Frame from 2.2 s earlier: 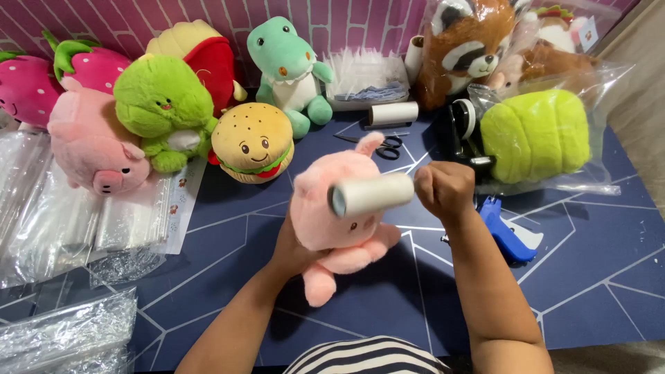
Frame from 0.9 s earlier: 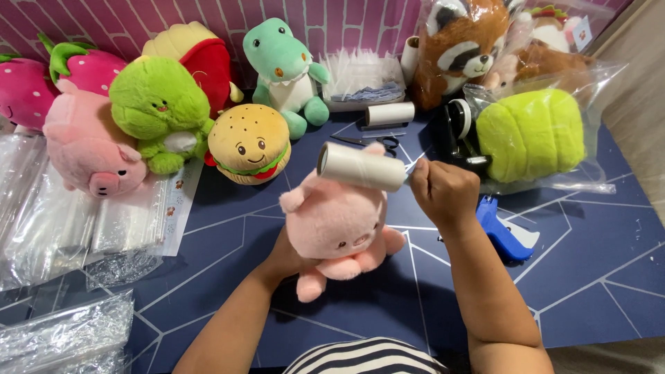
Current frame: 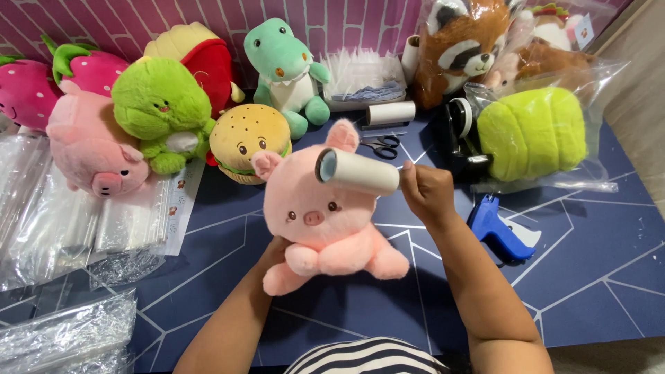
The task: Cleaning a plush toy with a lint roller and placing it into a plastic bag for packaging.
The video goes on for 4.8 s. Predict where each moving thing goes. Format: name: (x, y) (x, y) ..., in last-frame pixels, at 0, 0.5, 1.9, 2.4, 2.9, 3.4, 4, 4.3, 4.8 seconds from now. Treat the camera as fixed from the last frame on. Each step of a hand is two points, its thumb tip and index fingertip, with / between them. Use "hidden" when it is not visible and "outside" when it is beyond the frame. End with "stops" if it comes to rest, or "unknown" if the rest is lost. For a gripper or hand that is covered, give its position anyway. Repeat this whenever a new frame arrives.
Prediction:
pink sitting pig plush: (324, 216) (322, 218) (327, 210) (357, 216) (344, 188) (338, 184) (327, 181) stops
lint roller with light blue handle: (362, 172) (378, 180) (389, 127) (404, 155) (402, 189) (363, 214) (335, 250) (365, 204) (361, 210)
left hand: (289, 264)/(288, 232) (312, 243)/(314, 215) (315, 240)/(316, 207) (326, 244)/(308, 195) (366, 244)/(320, 194) (317, 215)/(304, 202) (299, 203)/(291, 188) (306, 205)/(299, 188) (305, 204)/(304, 191)
right hand: (409, 164)/(414, 196) (387, 181)/(387, 211) (410, 155)/(390, 183) (398, 207)/(384, 214) (403, 220)/(391, 229) (386, 229)/(390, 216) (371, 244)/(368, 232) (393, 220)/(395, 206) (390, 221)/(391, 210)

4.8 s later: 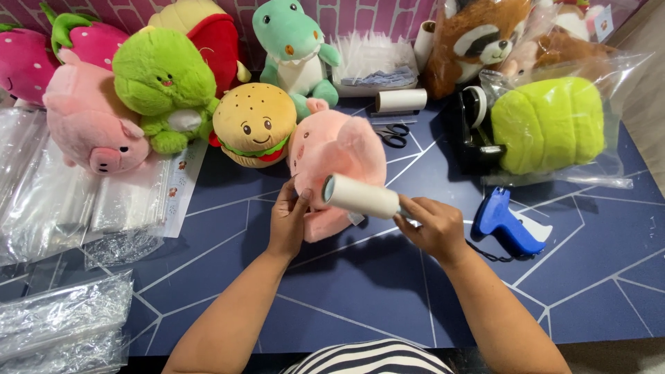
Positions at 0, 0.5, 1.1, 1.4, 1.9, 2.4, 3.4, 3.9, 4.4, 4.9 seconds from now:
pink sitting pig plush: (335, 166) (337, 166) (337, 167) (337, 165) (337, 167) (335, 166) (335, 166) (339, 167) (341, 177) (351, 163)
lint roller with light blue handle: (365, 197) (359, 206) (351, 214) (359, 204) (347, 226) (363, 198) (356, 206) (348, 224) (404, 176) (390, 164)
left hand: (307, 189)/(306, 177) (310, 189)/(310, 179) (306, 190)/(306, 179) (309, 194)/(309, 185) (304, 190)/(306, 181) (304, 187)/(308, 180) (301, 188)/(306, 179) (308, 193)/(311, 180) (301, 182)/(297, 182) (334, 203)/(312, 177)
right hand: (395, 210)/(397, 199) (391, 213)/(392, 199) (387, 219)/(386, 206) (395, 212)/(394, 199) (387, 220)/(385, 210) (399, 211)/(398, 198) (392, 214)/(392, 202) (383, 222)/(385, 212) (419, 197)/(420, 187) (399, 195)/(405, 194)

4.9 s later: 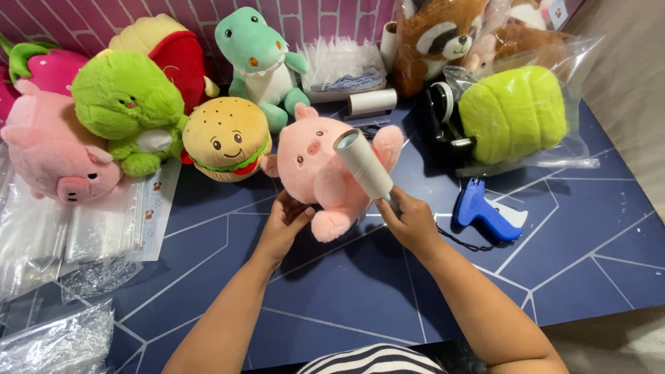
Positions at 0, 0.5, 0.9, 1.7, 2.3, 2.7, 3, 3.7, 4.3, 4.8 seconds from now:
pink sitting pig plush: (327, 169) (334, 153) (325, 164) (312, 191) (322, 206) (332, 211) (334, 211) (341, 216) (332, 225) (343, 229)
lint roller with light blue handle: (366, 166) (374, 179) (329, 211) (361, 214) (364, 198) (463, 158) (487, 162) (566, 176) stops
left hand: (313, 210)/(290, 187) (311, 209)/(300, 187) (302, 204)/(305, 190) (313, 226)/(273, 181) (319, 238)/(306, 191) (310, 246)/(308, 203) (307, 245)/(306, 200) (321, 254)/(316, 208) (328, 264)/(326, 213) (336, 269)/(335, 220)
right hand: (377, 197)/(383, 195) (391, 204)/(390, 186) (353, 232)/(346, 209) (374, 233)/(373, 226) (384, 231)/(387, 230) (460, 197)/(444, 205) (490, 205)/(497, 192) (553, 211)/(553, 208) (554, 216)/(549, 212) (554, 219)/(553, 210)

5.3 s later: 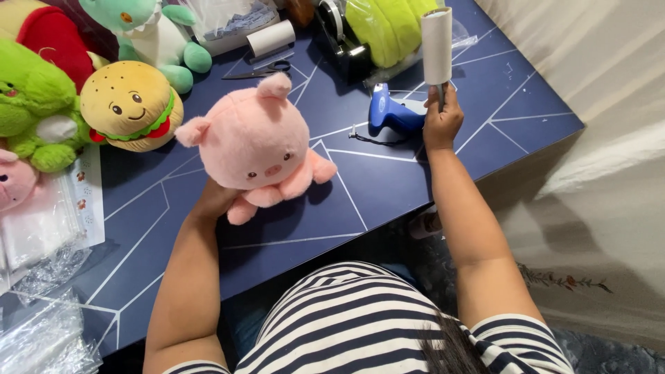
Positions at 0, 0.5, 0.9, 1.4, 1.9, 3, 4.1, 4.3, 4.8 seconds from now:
pink sitting pig plush: (257, 145) (257, 143) (215, 136) (235, 132) (239, 127) (243, 128) (246, 127) (245, 126) (237, 119)
lint roller with light blue handle: (436, 50) (406, 70) (276, 86) (284, 94) (294, 102) stops
left hand: (253, 181)/(250, 148) (247, 174)/(238, 147) (212, 159)/(198, 126) (227, 163)/(216, 134) (215, 157)/(226, 142) (197, 153)/(190, 129) (143, 137)/(121, 126) (111, 154)/(75, 142) (240, 165)/(179, 122)
right hand: (436, 88)/(437, 81) (413, 98)/(416, 89) (299, 106)/(307, 101) (286, 124)/(276, 100) (297, 118)/(292, 95) (284, 135)/(272, 113) (282, 135)/(275, 113) (282, 137)/(274, 111) (287, 112)/(284, 105)

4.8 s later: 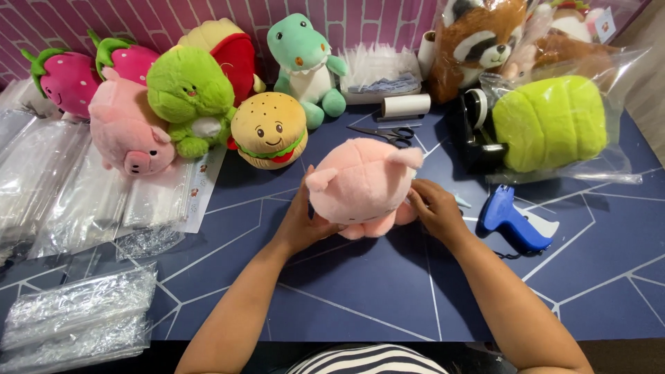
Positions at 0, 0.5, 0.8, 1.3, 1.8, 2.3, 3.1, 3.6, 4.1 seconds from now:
pink sitting pig plush: (362, 188) (361, 187) (358, 186) (358, 187) (357, 191) (360, 192) (371, 199) stops
small paper hang tag: hidden hidden hidden hidden (401, 67) (448, 106) (411, 184) (403, 176) (394, 173)
left hand: (345, 229)/(309, 169) (338, 223)/(317, 178) (337, 222)/(320, 173) (340, 223)/(325, 180) (340, 221)/(330, 188) (321, 232)/(298, 174) (388, 162)/(392, 155) (403, 173)/(398, 150) (386, 159)/(375, 150)
right hand: (405, 191)/(403, 182) (423, 102)/(422, 98) (415, 80)/(417, 74) (396, 83)/(397, 79) (412, 54)/(411, 54) (467, 108)/(469, 81) (424, 172)/(418, 147) (411, 160)/(410, 134) (533, 188)/(542, 177)

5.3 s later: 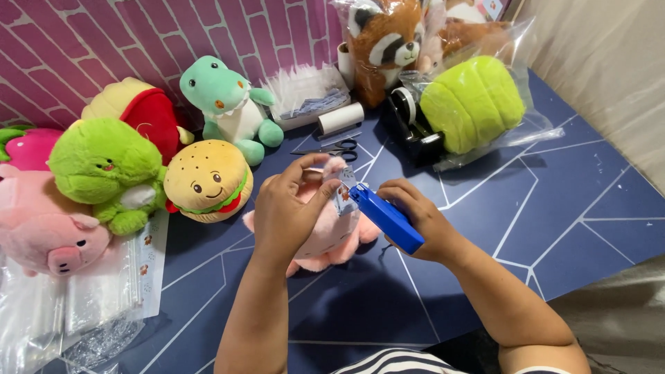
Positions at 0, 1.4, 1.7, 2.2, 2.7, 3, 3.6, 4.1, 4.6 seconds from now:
blue tagging gun: (387, 218) (380, 221) (380, 220) (390, 222) (454, 210) (427, 178) (444, 194) (466, 205) (466, 205)
small paper hang tag: (344, 193) (351, 203) (350, 204) (344, 193) (335, 187) (353, 207) stops
left hand: (340, 183)/(329, 160) (347, 191)/(356, 184) (344, 190)/(355, 182) (334, 176)/(336, 165) (319, 174)/(321, 153) (343, 188)/(332, 162) (315, 225)/(296, 193) (168, 330)/(139, 317) outside
right hand: (385, 229)/(376, 195) (366, 215)/(371, 198) (366, 220)/(377, 206) (371, 218)/(372, 201) (417, 198)/(420, 190) (429, 196)/(433, 172) (461, 214)/(457, 175) (398, 193)/(388, 180) (367, 221)/(372, 213)

